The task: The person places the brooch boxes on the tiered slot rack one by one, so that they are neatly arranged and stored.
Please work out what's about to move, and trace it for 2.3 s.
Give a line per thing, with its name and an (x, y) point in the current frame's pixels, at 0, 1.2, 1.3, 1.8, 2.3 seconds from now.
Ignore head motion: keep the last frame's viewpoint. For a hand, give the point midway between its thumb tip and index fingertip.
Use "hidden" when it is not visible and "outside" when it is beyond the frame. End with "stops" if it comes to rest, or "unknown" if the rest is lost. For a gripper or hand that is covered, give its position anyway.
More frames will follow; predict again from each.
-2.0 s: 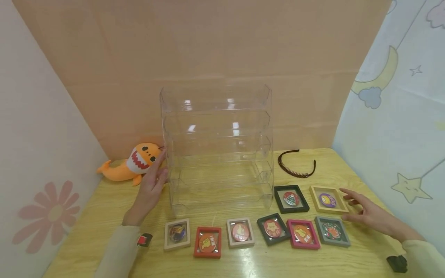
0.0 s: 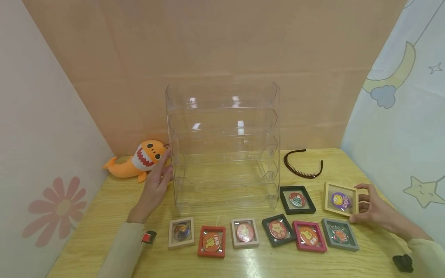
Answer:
yellow brooch box: (341, 199) (347, 197) (347, 197) (338, 194) (326, 193)
right hand: (359, 204) (375, 199) (375, 198) (368, 195) (357, 195)

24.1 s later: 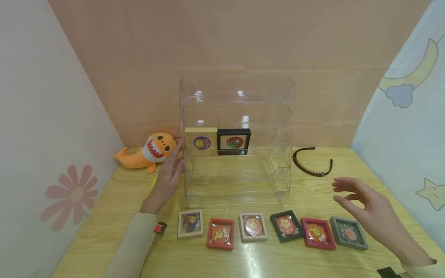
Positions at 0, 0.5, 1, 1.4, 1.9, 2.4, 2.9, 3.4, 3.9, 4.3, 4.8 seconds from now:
gray-green brooch box: (348, 232) (348, 232) (348, 232) (348, 232) (348, 232) (349, 232) (351, 234) (354, 234) (354, 231) (354, 229) (354, 223)
right hand: (340, 192) (351, 205) (360, 218) (364, 225) (362, 231) (361, 234) (366, 234) (370, 238) (372, 235) (374, 229) (374, 226)

